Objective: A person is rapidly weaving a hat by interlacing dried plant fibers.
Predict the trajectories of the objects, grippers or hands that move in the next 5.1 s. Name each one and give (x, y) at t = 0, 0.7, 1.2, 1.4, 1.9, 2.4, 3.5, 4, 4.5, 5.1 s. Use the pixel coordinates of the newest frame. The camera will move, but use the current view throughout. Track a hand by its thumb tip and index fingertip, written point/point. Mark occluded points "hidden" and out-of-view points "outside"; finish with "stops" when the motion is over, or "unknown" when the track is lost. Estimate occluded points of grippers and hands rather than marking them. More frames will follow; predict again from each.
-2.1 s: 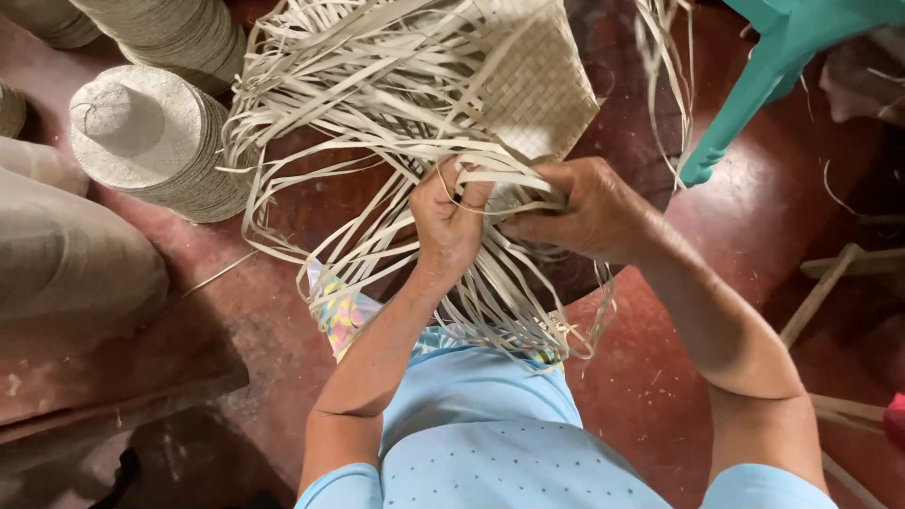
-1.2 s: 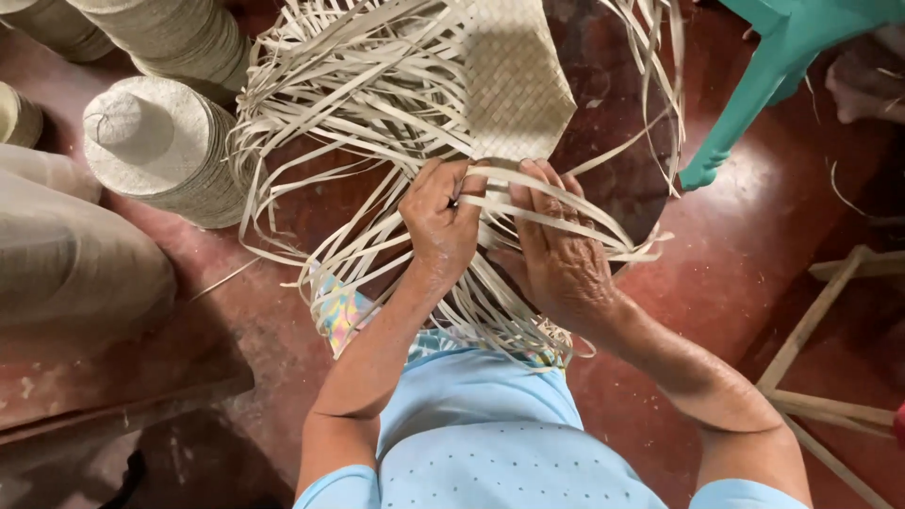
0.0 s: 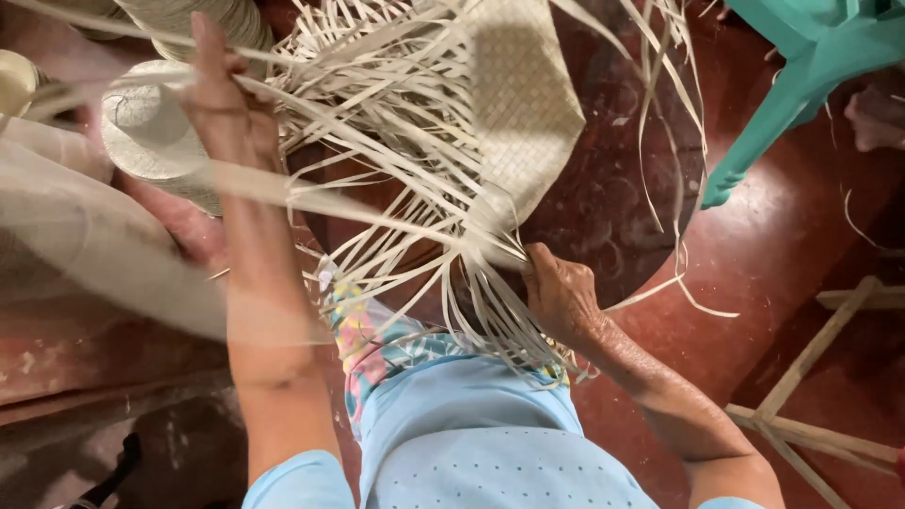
partly woven straw hat with loose fiber ends: (478, 134) (484, 133) (476, 128) (471, 123) (480, 122) (478, 127) (481, 125) (474, 125) (477, 120) (470, 113)
left hand: (213, 33)/(226, 44) (465, 190)/(473, 215) (487, 186)/(467, 178) (484, 181)/(472, 180) (440, 181)/(434, 206) (484, 190)/(463, 190) (456, 205)/(454, 209) (467, 219)/(465, 216) (469, 214)/(467, 203) (465, 202)/(463, 210)
right hand: (525, 262)/(526, 267) (514, 269)/(524, 274) (513, 221)/(505, 199) (496, 170)/(467, 157) (491, 177)/(486, 181) (491, 175)/(484, 185) (488, 204)/(516, 237) (495, 206)/(506, 199) (461, 169)/(490, 193) (452, 158)/(481, 181)

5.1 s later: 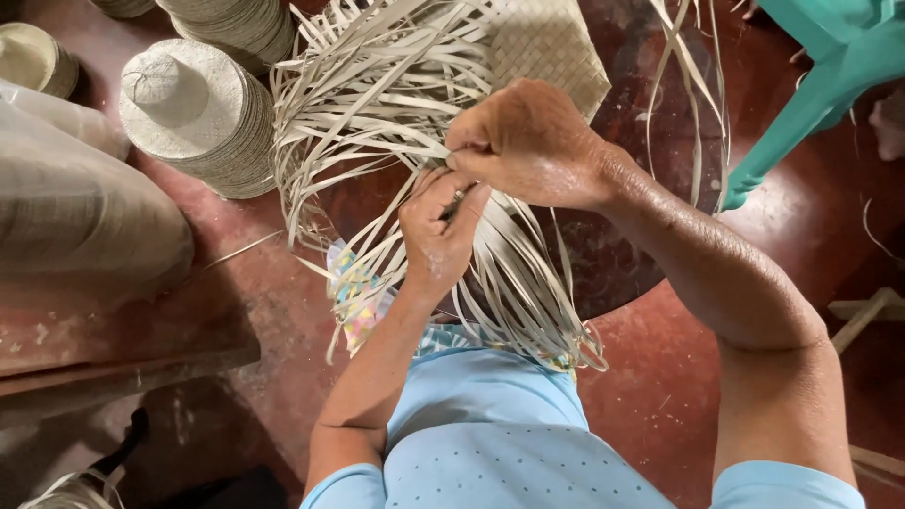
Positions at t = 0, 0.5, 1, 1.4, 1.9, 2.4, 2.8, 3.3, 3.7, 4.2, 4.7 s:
left hand: (482, 188)/(479, 196) (489, 180)/(492, 197) (491, 183)/(495, 189) (496, 184)/(499, 182) (498, 184)/(484, 211) (483, 177)/(491, 198) (486, 175)/(494, 187) (502, 181)/(490, 216) (500, 177)/(492, 207) (497, 174)/(480, 207) (495, 173)/(465, 210)
right hand: (472, 142)/(500, 166) (505, 209)/(505, 216) (519, 207)/(516, 208) (522, 209)/(512, 211) (500, 182)/(478, 168) (509, 203)/(520, 211) (542, 233)/(558, 229) (522, 205)/(524, 204) (533, 213)/(535, 216) (494, 171)/(485, 178) (496, 130)/(505, 150)

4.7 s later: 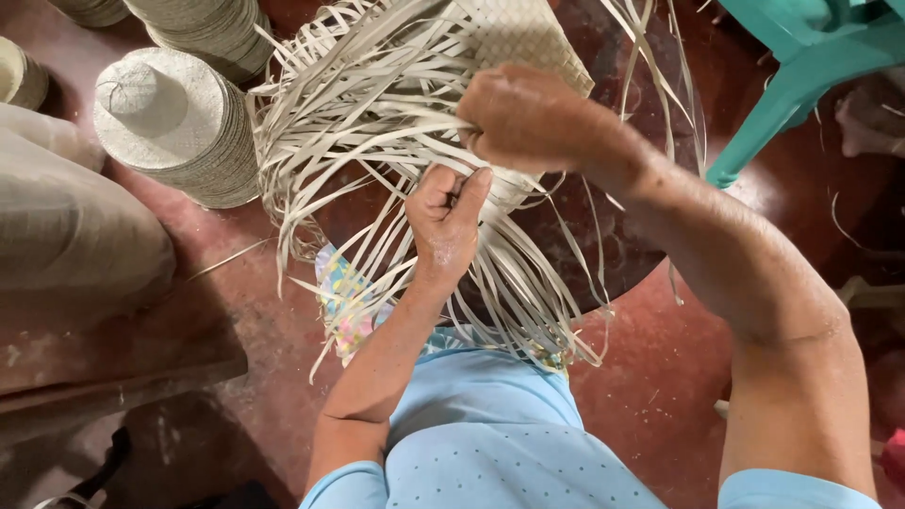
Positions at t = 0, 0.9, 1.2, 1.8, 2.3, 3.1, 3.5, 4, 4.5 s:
partly woven straw hat with loose fiber ends: (472, 105) (479, 108) (478, 109) (478, 107) (469, 104) (465, 103) (458, 108) (458, 102) (434, 102)
left hand: (485, 174)/(456, 211) (485, 162)/(469, 208) (484, 165)/(474, 204) (494, 158)/(486, 191) (494, 169)/(468, 183) (470, 155)/(461, 193) (471, 166)/(454, 169) (474, 156)/(463, 180) (154, 60)/(191, 56)
right hand: (485, 132)/(494, 151) (519, 188)/(557, 196) (557, 203)/(558, 203) (532, 177)/(549, 205) (476, 137)/(489, 149) (522, 172)/(531, 177) (652, 137)/(708, 104) (488, 265)/(521, 186) (509, 238)/(522, 245)

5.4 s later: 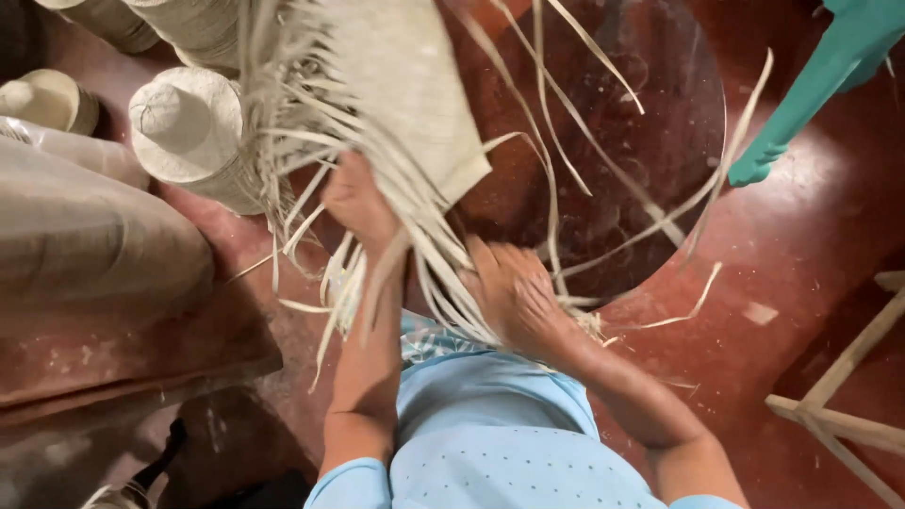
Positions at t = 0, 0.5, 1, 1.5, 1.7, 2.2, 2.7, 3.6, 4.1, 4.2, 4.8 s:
partly woven straw hat with loose fiber ends: (382, 105) (337, 112) (346, 88) (409, 78) (467, 61) (468, 65) (467, 80) (451, 54) (450, 47) (450, 44) (448, 57)
left hand: (364, 156)/(383, 173) (297, 138)/(322, 119) (337, 150)/(352, 196) (352, 113)/(357, 164) (367, 30)/(368, 92) (432, 102)/(430, 30) (437, 163)/(442, 93) (416, 76)/(458, 65) (447, 122)/(457, 82) (424, 99)/(446, 67) (455, 121)/(425, 39)
right hand: (469, 275)/(472, 248) (558, 265)/(549, 255) unknown

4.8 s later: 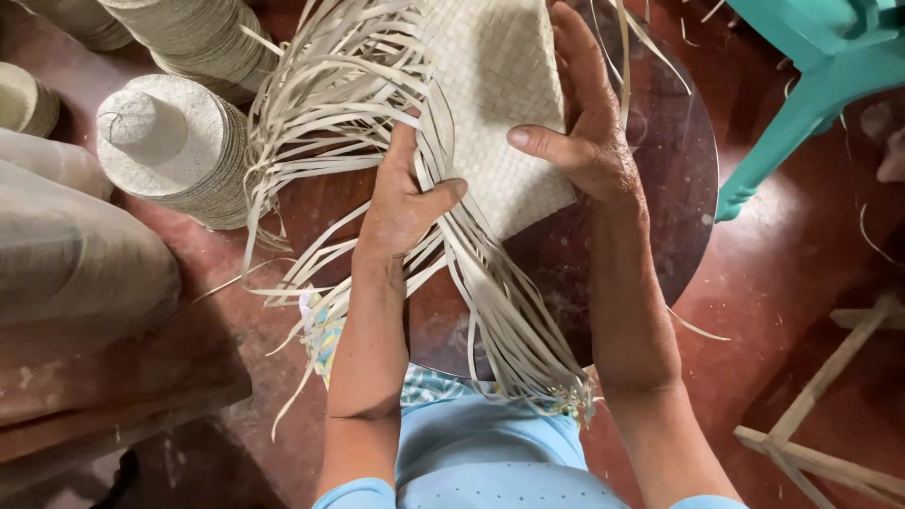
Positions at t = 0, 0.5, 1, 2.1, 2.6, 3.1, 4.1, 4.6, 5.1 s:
partly woven straw hat with loose fiber ends: (461, 119) (433, 102) (441, 104) (443, 108) (435, 111) (435, 114) (434, 125) (433, 107) (456, 119)
left hand: (461, 178)/(436, 96) (436, 158)/(402, 89) (435, 157)/(404, 99) (370, 205)/(395, 206) (452, 284)/(408, 210) (421, 295)/(375, 214) (274, 300)/(282, 223) (345, 221)/(332, 199) (469, 162)/(444, 196)
right hand: (513, 137)/(554, 7) (498, 186)/(533, 30) (496, 148)/(544, 20) (510, 147)/(537, 31) (507, 159)/(527, 40) (512, 159)/(525, 41) (504, 163)/(499, 49) (507, 163)/(510, 50) (500, 106)/outside

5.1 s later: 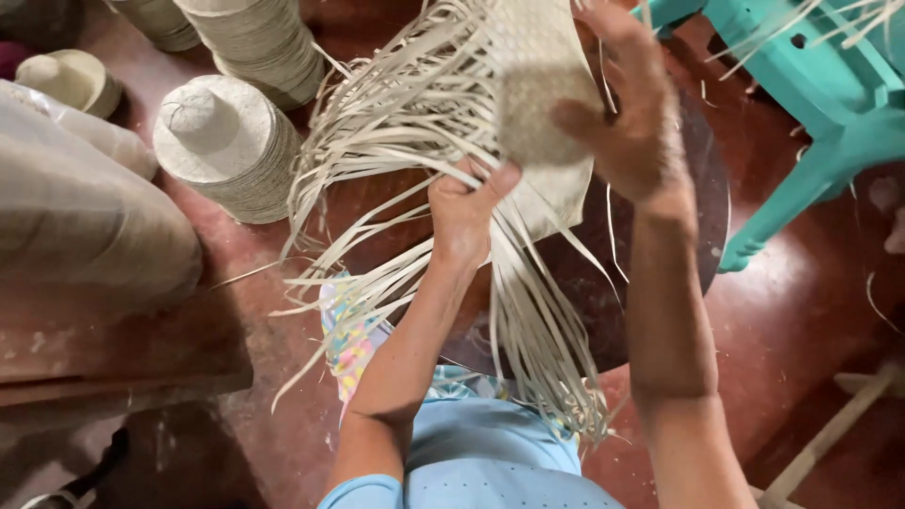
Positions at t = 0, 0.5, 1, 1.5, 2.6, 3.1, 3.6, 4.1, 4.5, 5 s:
partly woven straw hat with loose fiber ends: (509, 130) (517, 149) (498, 151) (502, 150) (495, 160) (502, 159) (499, 164) (506, 158) stops
left hand: (512, 171)/(485, 199) (511, 206)/(497, 215) (500, 205)/(480, 215) (498, 194)/(484, 193) (172, 293)/(174, 312) (450, 232)/(456, 230) (478, 249)/(478, 243) (491, 245)/(493, 255) (483, 237)/(487, 246) (483, 227)/(479, 236)
right hand: (554, 118)/(578, 31) (554, 153)/(541, 120) (515, 166)/(493, 170) (499, 198)/(500, 196) (500, 207)/(492, 219) (524, 153)/(506, 144) (545, 137)/(529, 122) (484, 220)/(497, 234) (483, 206)/(470, 208) (477, 181)/(498, 207)

